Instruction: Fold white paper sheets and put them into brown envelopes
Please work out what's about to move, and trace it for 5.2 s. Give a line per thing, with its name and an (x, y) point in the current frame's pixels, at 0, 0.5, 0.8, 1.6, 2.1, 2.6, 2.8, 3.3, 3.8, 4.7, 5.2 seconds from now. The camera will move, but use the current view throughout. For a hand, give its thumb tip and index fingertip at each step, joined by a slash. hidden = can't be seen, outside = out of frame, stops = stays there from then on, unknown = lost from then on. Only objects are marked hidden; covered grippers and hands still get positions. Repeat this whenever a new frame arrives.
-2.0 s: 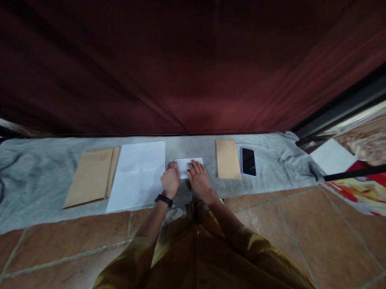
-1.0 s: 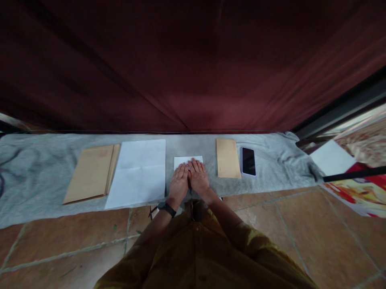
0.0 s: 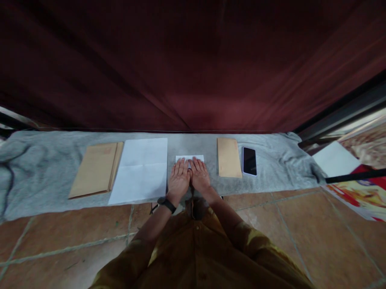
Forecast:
left hand: (187, 174)/(187, 162) (188, 175)/(187, 163) (188, 174)/(186, 163) (187, 173)/(183, 162) (189, 168)/(182, 157) (187, 171)/(179, 161) (190, 179)/(186, 168) (190, 180)/(185, 168) (190, 180)/(185, 168) (189, 173)/(189, 161) (186, 165)/(187, 165)
right hand: (190, 171)/(190, 161) (191, 171)/(191, 161) (198, 172)/(200, 161) (195, 170)/(198, 160) (196, 170)/(198, 160) (195, 170)/(198, 160) (195, 170)/(198, 160) (202, 166)/(203, 161) (204, 165)/(204, 164) (201, 163)/(196, 166) (203, 169)/(204, 166)

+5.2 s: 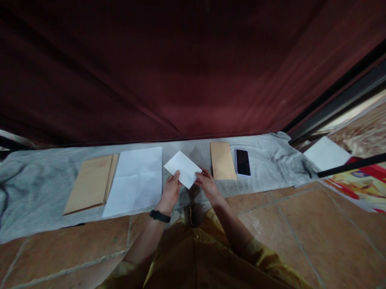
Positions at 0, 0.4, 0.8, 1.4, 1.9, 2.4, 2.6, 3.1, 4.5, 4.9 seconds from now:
left hand: (180, 171)/(182, 171) (176, 175)/(174, 177) (176, 178)/(174, 180) (173, 182)/(170, 179) (194, 192)/(191, 182) (191, 196)/(186, 184) (191, 197)/(186, 184) (189, 196)/(181, 183) (188, 201)/(181, 186) (181, 193)/(182, 184)
right hand: (197, 174)/(199, 170) (200, 173)/(199, 168) (196, 173)/(193, 166) (190, 192)/(189, 181) (195, 192)/(191, 181) (194, 180)/(193, 170) (193, 173)/(194, 165) (193, 186)/(192, 176) (198, 192)/(196, 181) (191, 184)/(188, 176)

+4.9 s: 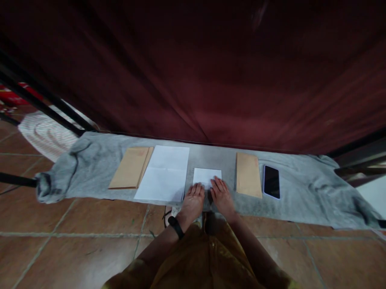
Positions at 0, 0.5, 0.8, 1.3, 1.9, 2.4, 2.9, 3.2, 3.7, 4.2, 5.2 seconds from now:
left hand: (202, 196)/(204, 188) (198, 196)/(204, 188) (199, 193)/(204, 185) (202, 193)/(203, 183) (207, 187)/(209, 177) (207, 188)/(209, 177) (207, 187)/(209, 177) (207, 187)/(208, 177) (207, 187)/(208, 177) (215, 196)/(217, 184) (207, 203)/(204, 187)
right hand: (213, 190)/(211, 181) (212, 188)/(212, 179) (211, 187)/(212, 178) (210, 187)/(212, 178) (211, 188)/(212, 178) (216, 182)/(215, 174) (218, 174)/(215, 169) (219, 173)/(215, 170) (220, 179)/(218, 181) (220, 181)/(218, 182) (215, 199)/(214, 188)

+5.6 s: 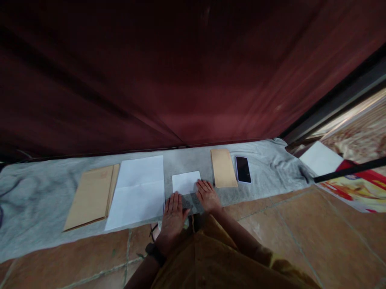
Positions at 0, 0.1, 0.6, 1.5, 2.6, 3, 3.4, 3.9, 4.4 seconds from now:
folded white paper sheet: (187, 183) (187, 183) (187, 184) (187, 183) (185, 172) (188, 188) stops
left hand: (187, 209)/(181, 196) (187, 209)/(181, 196) (195, 202)/(193, 188) (185, 207)/(181, 195) (175, 192)/(172, 181) (180, 198)/(185, 186) (180, 199)/(185, 192) (177, 190)/(180, 189) (177, 193)/(184, 192)
right hand: (198, 194)/(196, 186) (198, 190)/(196, 182) (196, 187)/(195, 177) (197, 187)/(196, 177) (198, 174)/(196, 173) (202, 197)/(197, 195) (201, 197)/(197, 194) (203, 193)/(197, 190) (203, 195)/(196, 190)

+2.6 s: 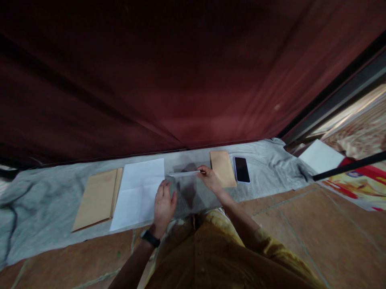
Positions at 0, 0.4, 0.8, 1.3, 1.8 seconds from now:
folded white paper sheet: (185, 173) (188, 189) stops
left hand: (175, 192)/(172, 182) (180, 198)/(186, 187) (180, 200)/(186, 193) (178, 191)/(180, 190) (178, 194)/(184, 193)
right hand: (197, 175)/(196, 174) (201, 197)/(196, 196) (201, 198)/(197, 195) (203, 194)/(197, 190) (202, 195)/(196, 191)

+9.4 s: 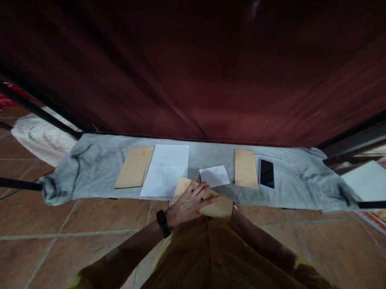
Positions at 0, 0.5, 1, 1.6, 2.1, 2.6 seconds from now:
brown envelope: (203, 198) (204, 199) (189, 191) (175, 181) stops
left hand: (204, 214)/(220, 197) (205, 208)/(225, 197) (190, 200)/(205, 183) (177, 190)/(183, 169) (175, 192)/(181, 169) (175, 193)/(181, 169)

